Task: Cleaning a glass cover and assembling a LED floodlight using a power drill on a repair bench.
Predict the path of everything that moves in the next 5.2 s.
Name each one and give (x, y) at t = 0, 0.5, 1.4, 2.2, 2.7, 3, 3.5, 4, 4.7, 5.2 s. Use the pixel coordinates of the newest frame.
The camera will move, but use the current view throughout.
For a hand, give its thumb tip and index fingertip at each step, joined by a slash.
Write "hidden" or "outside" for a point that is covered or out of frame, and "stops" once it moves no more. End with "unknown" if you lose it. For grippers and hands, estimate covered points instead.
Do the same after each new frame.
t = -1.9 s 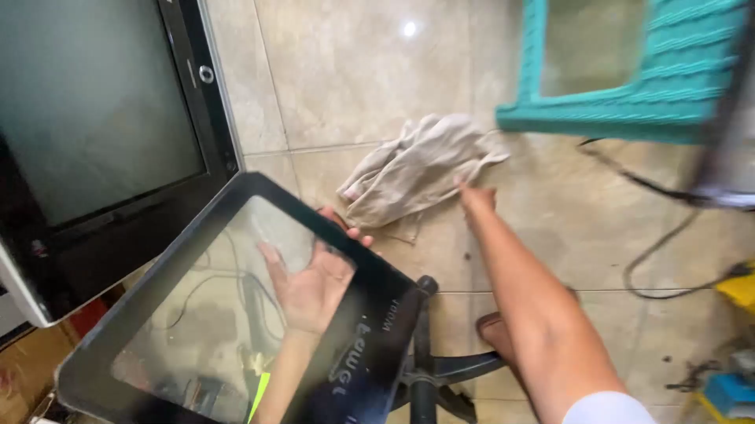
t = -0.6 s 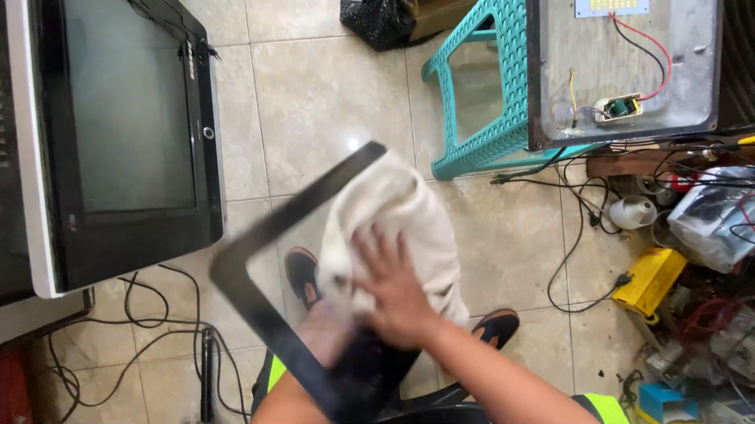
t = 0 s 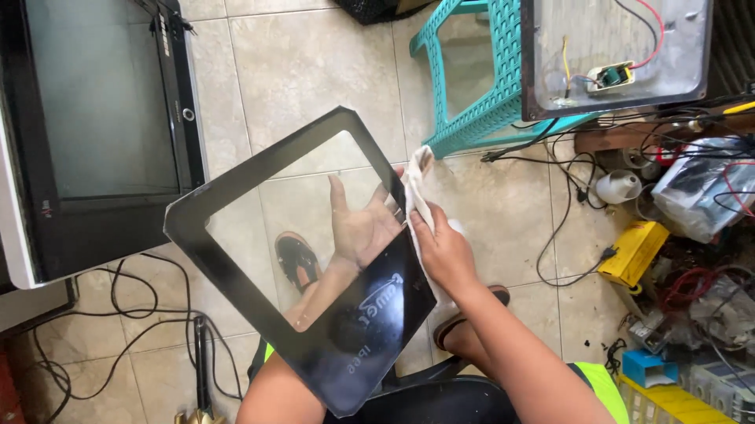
black-bordered glass cover: (304, 259) (421, 207) (320, 217) (316, 215) (324, 218) (281, 187) (350, 178) (368, 237) (346, 227) (353, 245)
white cloth: (422, 206) (391, 297) (394, 249) (335, 176) (381, 186) (384, 218) (439, 221) (452, 206) (427, 192) (431, 162)
left hand: (323, 175)/(402, 165) (327, 179)/(361, 171) (253, 220)/(297, 211) (268, 228)/(294, 250) (269, 236)/(293, 225) (220, 234)/(248, 215) (142, 266)/(267, 203) (334, 268)/(345, 236) (354, 303)/(349, 244) (358, 317)/(350, 247)
right hand: (411, 216)/(420, 204) (423, 210)/(415, 235) (336, 291)/(342, 277) (249, 193)/(245, 162) (384, 109)/(383, 105) (387, 177)/(387, 173) (416, 167)/(418, 161) (452, 189)/(454, 185) (413, 199)/(414, 191) (396, 152)/(395, 154)

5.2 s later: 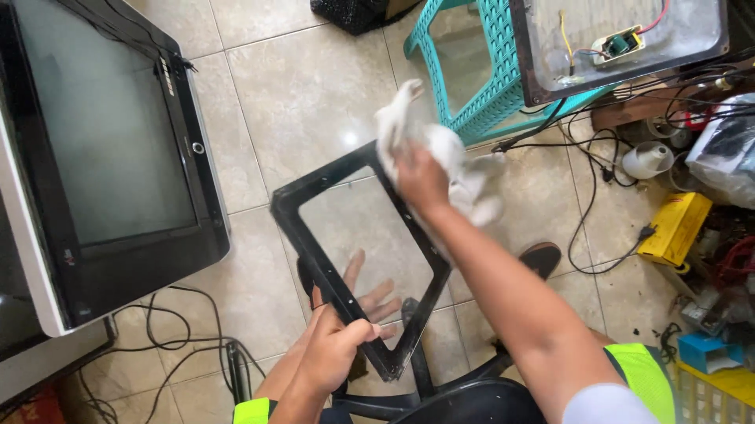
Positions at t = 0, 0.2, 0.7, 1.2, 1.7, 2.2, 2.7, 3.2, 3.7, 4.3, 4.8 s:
black-bordered glass cover: (360, 253) (358, 245) (366, 270) (298, 224) (333, 229) (330, 184) (264, 166) (293, 200) (325, 213) (365, 266) (379, 318)
white cloth: (434, 159) (412, 152) (360, 160) (412, 201) (430, 201) (420, 257) (412, 206) (448, 176) (447, 207) (442, 144) (447, 206)
left hand: (372, 326)/(357, 255) (370, 319)/(357, 248) (369, 317)/(367, 269) (337, 296)/(305, 239) (337, 313)/(325, 244) (256, 339)/(278, 234) (207, 246)/(240, 212) (206, 233)/(255, 216) (293, 251)/(288, 215) (330, 288)/(343, 254) (307, 288)/(360, 264)
right hand: (396, 153)/(396, 156) (377, 165)/(381, 150) (303, 189)/(301, 168) (380, 234)/(383, 219) (429, 184)/(430, 190) (431, 230)/(420, 235) (400, 186)/(408, 198) (427, 198)/(433, 200) (433, 184)/(430, 186) (415, 154)/(430, 145) (423, 184)/(428, 186)

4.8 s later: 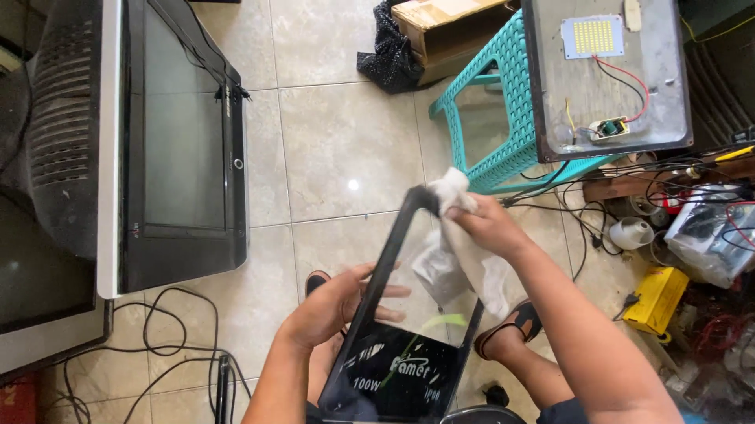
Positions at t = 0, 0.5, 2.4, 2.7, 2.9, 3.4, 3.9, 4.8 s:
black-bordered glass cover: (403, 318) (382, 259) hidden outside outside outside outside outside
white cloth: (458, 241) (447, 253) (371, 198) stops
left hand: (356, 273)/(397, 264) (339, 256)/(340, 264) unknown
right hand: (448, 212)/(452, 215) (467, 201)/(457, 213) (566, 317)/(503, 332) outside outside outside outside outside

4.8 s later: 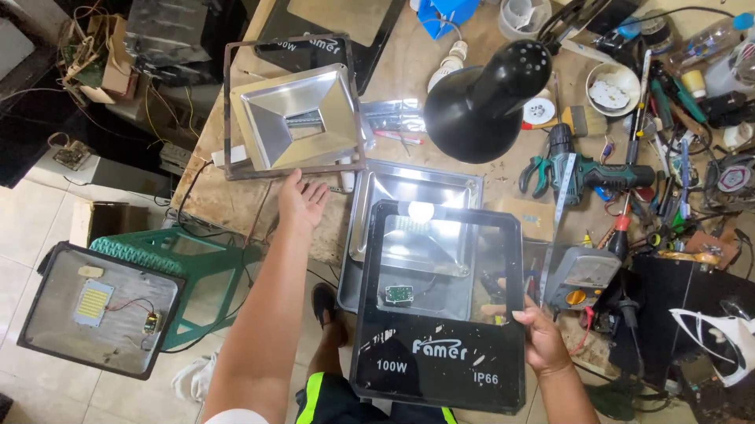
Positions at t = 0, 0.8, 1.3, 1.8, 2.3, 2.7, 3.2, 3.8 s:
black-bordered glass cover: (440, 306) (410, 256) (414, 245) (413, 243) stops
left hand: (299, 173)/(301, 183) (350, 223)/(346, 227) (360, 225)/(345, 225) (364, 224)/(348, 226) (372, 227)/(349, 225) (373, 225)/(352, 222) (374, 229)/(351, 224) (377, 233)/(351, 223)
right hand: (515, 314)/(500, 284) (484, 274)/(479, 252) (470, 255)/(479, 241) (466, 256)/(481, 241) (464, 254)/(481, 243) stops

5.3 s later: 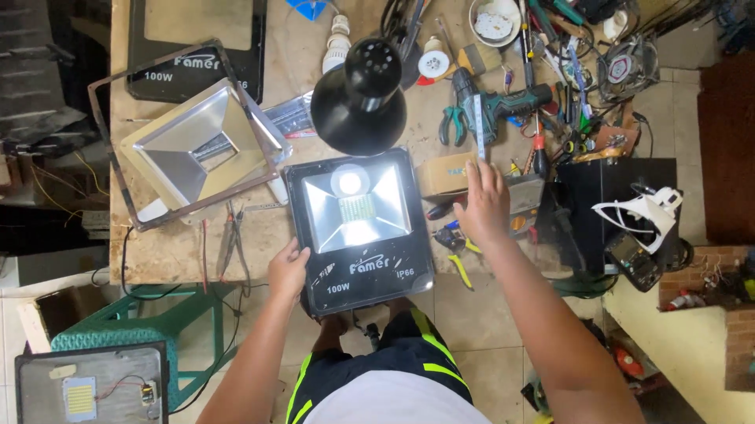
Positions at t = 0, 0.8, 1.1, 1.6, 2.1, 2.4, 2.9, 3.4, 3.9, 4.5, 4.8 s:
small cardboard box: (448, 174) (559, 73) (585, 55) (541, 55) (403, 105) (384, 106) (389, 101) (391, 110) stops
black desk lamp: (360, 104) (360, 104) (360, 104) (360, 104) (360, 104) (348, 99) (320, 71) stops
rusty rectangular metal frame: (183, 135) (183, 135) (183, 135) (183, 135) (183, 135) (183, 135) (183, 135) (185, 133) (201, 134) (193, 150) (257, 197)
left hand: (307, 249)/(293, 241) (308, 247)/(296, 242) (314, 244)/(295, 239) (309, 244)/(295, 239) (394, 142)/(315, 89) (392, 96)/(339, 39) (346, 79)/outside (153, 169)/(119, 175) (138, 192)/(135, 194) (126, 223)/(121, 215) (192, 288)/(182, 274)
right hand: (459, 206)/(468, 166) (568, 92)/(594, 67) (585, 69)/(617, 57) (546, 74)/(575, 46) (412, 124)/(421, 85) (395, 124)/(400, 85) (400, 125)/(415, 68) (420, 241)/(421, 225) (304, 174)/(312, 160) (273, 166)/(281, 158) (329, 230)/(330, 219)

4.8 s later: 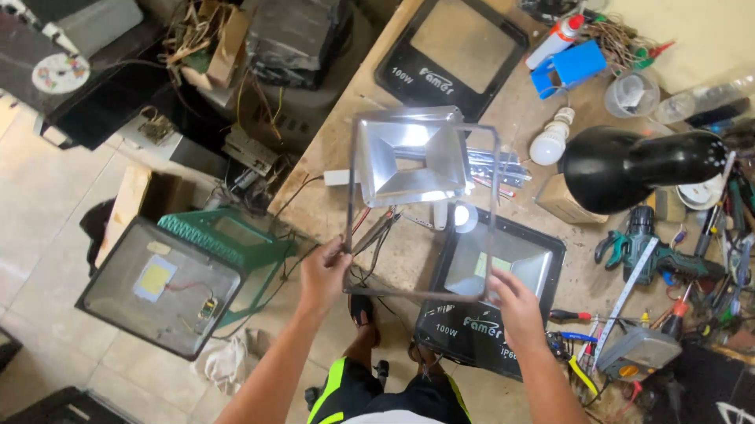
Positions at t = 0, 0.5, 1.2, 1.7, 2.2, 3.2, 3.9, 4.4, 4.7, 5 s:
rusty rectangular metal frame: (422, 210) (482, 279) stops
left hand: (352, 258)/(344, 239) (411, 312)/(408, 292) (419, 310)/(416, 291) (422, 307)/(417, 291) (429, 316)/(411, 298) (422, 334)/(409, 325) (421, 330)/(403, 313) (426, 305)/(415, 290) (433, 317)/(412, 305) (433, 314)/(410, 304)
right hand: (489, 279)/(489, 268) (542, 358)/(539, 349) (531, 362)/(537, 356) (527, 362)/(537, 356) (524, 364)/(533, 359) (527, 378)/(528, 378) (524, 374)/(530, 371) (526, 372)/(532, 368) (526, 369)/(527, 372) (528, 363)/(528, 371)

